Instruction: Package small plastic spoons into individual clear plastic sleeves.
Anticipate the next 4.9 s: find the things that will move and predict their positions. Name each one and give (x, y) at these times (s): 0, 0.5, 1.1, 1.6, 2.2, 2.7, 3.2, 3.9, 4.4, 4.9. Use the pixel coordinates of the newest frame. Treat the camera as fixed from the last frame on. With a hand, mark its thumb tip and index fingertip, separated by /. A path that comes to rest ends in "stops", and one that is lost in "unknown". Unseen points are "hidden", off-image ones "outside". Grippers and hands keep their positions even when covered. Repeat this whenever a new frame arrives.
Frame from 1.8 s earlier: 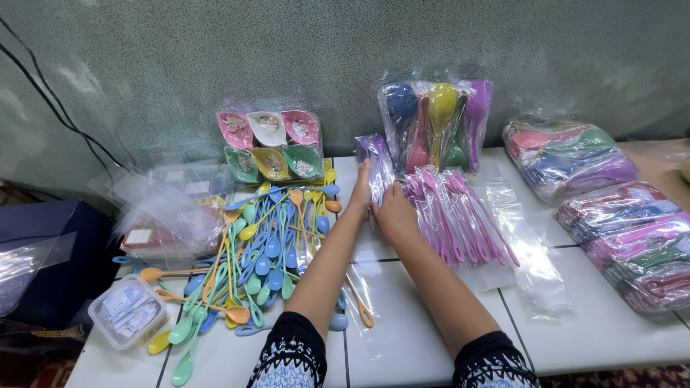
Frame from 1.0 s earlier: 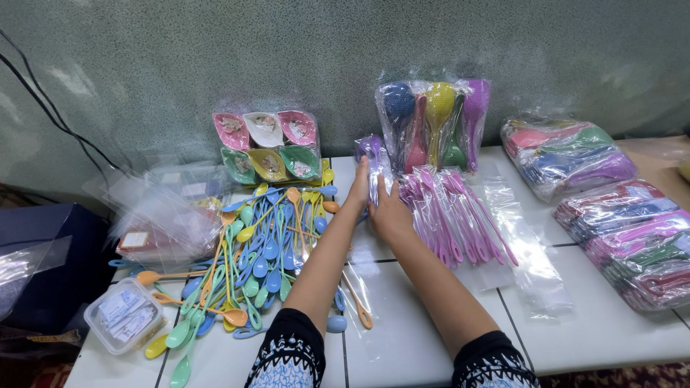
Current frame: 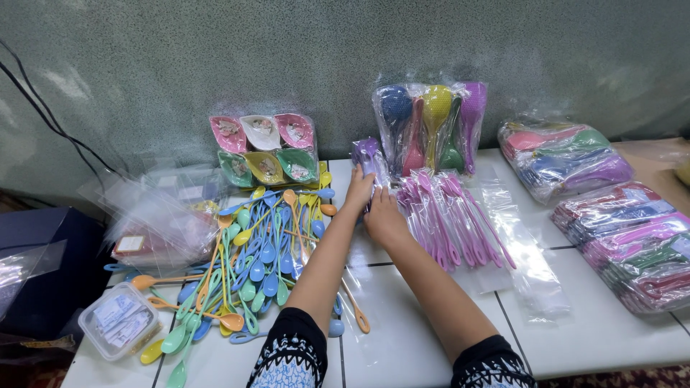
left hand: (374, 173)/(358, 164) (363, 178)/(357, 162) (365, 168)/(358, 162) (367, 171)/(357, 165) (360, 161)/(358, 164) (362, 159)/(355, 162) (328, 141)/(325, 133) (308, 220)/(288, 187) (302, 217)/(282, 188) (301, 221)/(290, 195)
right hand: (369, 214)/(379, 189) (368, 210)/(381, 181) (367, 210)/(379, 184) (367, 215)/(378, 187) (381, 223)/(371, 194) (374, 234)/(370, 190) (330, 240)/(321, 213) (312, 236)/(310, 216) stops

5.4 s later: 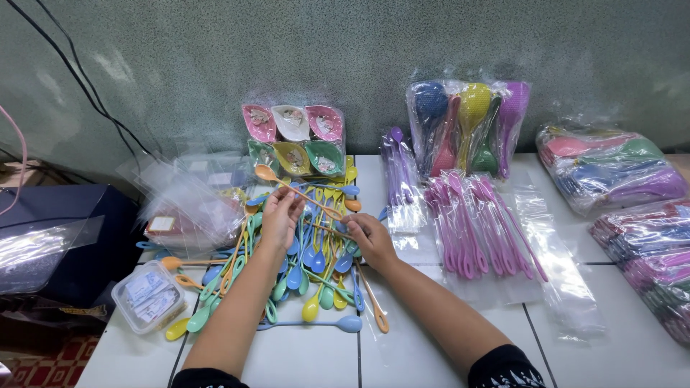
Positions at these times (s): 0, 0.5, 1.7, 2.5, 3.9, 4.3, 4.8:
orange spoon in clear sleeve: (305, 197) (302, 194) (297, 193) (302, 194) (371, 218) (377, 216) (374, 211)
orange spoon in clear sleeve: (369, 291) (369, 291) (369, 291) (369, 291) (367, 299) (355, 293) (330, 205)
left hand: (292, 193)/(289, 189) (300, 193)/(295, 191) (305, 193)/(298, 189) (312, 194)/(307, 188) (365, 294)/(381, 284) (365, 285)/(365, 285) (326, 193)/(325, 190)
right hand: (349, 219)/(340, 219) (351, 220)/(369, 199) (350, 220)/(358, 211) (341, 231)/(344, 208) (373, 202)/(370, 212) (378, 200)/(373, 207) (378, 199)/(374, 205)

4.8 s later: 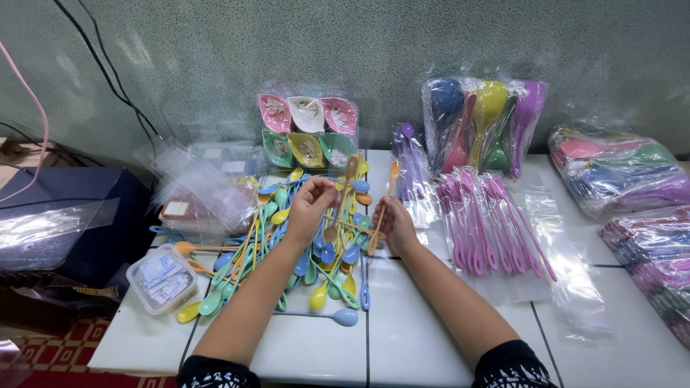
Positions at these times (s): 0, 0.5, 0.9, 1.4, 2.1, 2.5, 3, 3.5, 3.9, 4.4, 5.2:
orange spoon in clear sleeve: (384, 207) (381, 209) (379, 209) (379, 209) (378, 209) (379, 209) (378, 207) (383, 210) (379, 208) (376, 207) (369, 209)
orange spoon in clear sleeve: (342, 199) (336, 198) (328, 219) (317, 185) (321, 185) (331, 179) (351, 186) (356, 203) (348, 188) (361, 204) (366, 209)
left hand: (335, 188)/(334, 185) (326, 186)/(323, 180) (323, 200)/(324, 189) (306, 187)/(298, 184) (310, 180)/(304, 176) (328, 189)/(318, 179) (334, 192)/(342, 196) (353, 218)/(351, 199) (350, 216)/(342, 178) (358, 230)/(358, 186) (357, 226)/(370, 210)

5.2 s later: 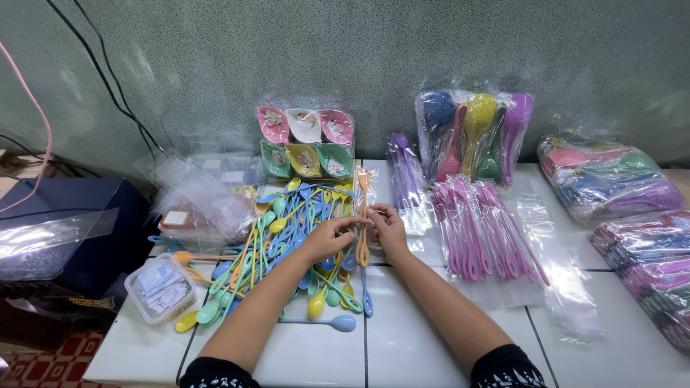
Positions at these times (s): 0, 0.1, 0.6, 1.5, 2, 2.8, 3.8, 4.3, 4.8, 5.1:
orange spoon in clear sleeve: (364, 219) (364, 218) (363, 215) (396, 179) (392, 191) (379, 218) (377, 220) (376, 213) (374, 207) (374, 202)
orange spoon in clear sleeve: (361, 219) (361, 218) (362, 215) (395, 181) (391, 192) (375, 218) (373, 220) (371, 213) (372, 207) (373, 202)
left hand: (353, 235)/(365, 220) (362, 239)/(365, 220) (360, 237)/(364, 217) (374, 259)/(380, 233) (352, 247)/(366, 230) (338, 240)/(350, 220) stops
right hand: (369, 210)/(371, 208) (370, 210)/(371, 208) (370, 210)/(377, 199) (399, 184)/(402, 177) (398, 195)/(409, 173) (372, 236)/(380, 226) (365, 247)/(374, 234) (365, 237)/(368, 219) (360, 250)/(372, 228) (364, 241)/(372, 224)

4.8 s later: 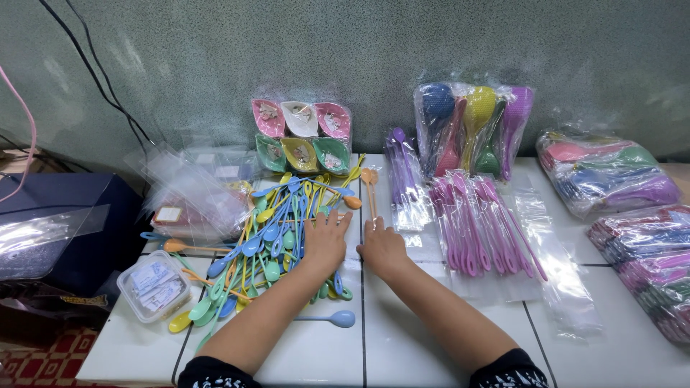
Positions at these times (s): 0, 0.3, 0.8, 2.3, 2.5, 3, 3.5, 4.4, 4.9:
orange spoon in clear sleeve: (373, 202) (374, 197) (376, 197) (377, 192) (376, 192) (378, 191) (377, 187) stops
orange spoon in clear sleeve: (371, 202) (373, 197) (375, 197) (376, 191) (376, 192) (378, 191) (377, 187) stops
right hand: (360, 245)/(371, 223) (363, 236)/(371, 219) (364, 238)/(373, 222) (362, 230)/(373, 210) (364, 233)/(373, 217) (367, 234)/(374, 219) (371, 230)/(375, 211) (365, 232)/(373, 219) (378, 233)/(372, 214)

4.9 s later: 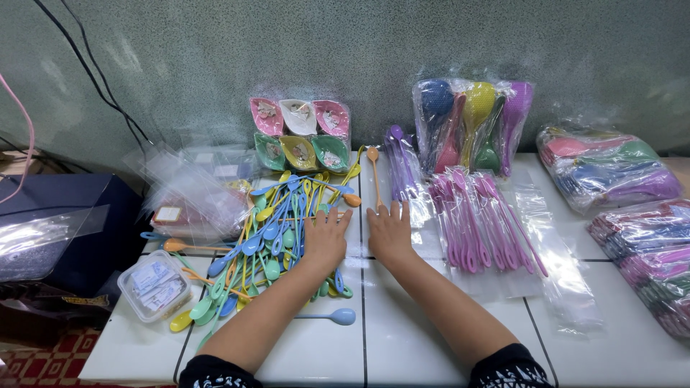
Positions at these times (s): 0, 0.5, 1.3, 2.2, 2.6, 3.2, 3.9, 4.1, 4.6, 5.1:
empty clear plastic sleeve: hidden hidden hidden hidden hidden hidden hidden hidden (547, 258) (528, 209)
right hand: (377, 230)/(371, 211) (384, 223)/(376, 207) (382, 223)/(375, 209) (379, 219)/(369, 204) (376, 222)/(366, 208) (405, 204)/(404, 181) (527, 228)/(542, 223) (550, 222)/(543, 226) (534, 233)/(537, 235) (529, 181)/(526, 181)

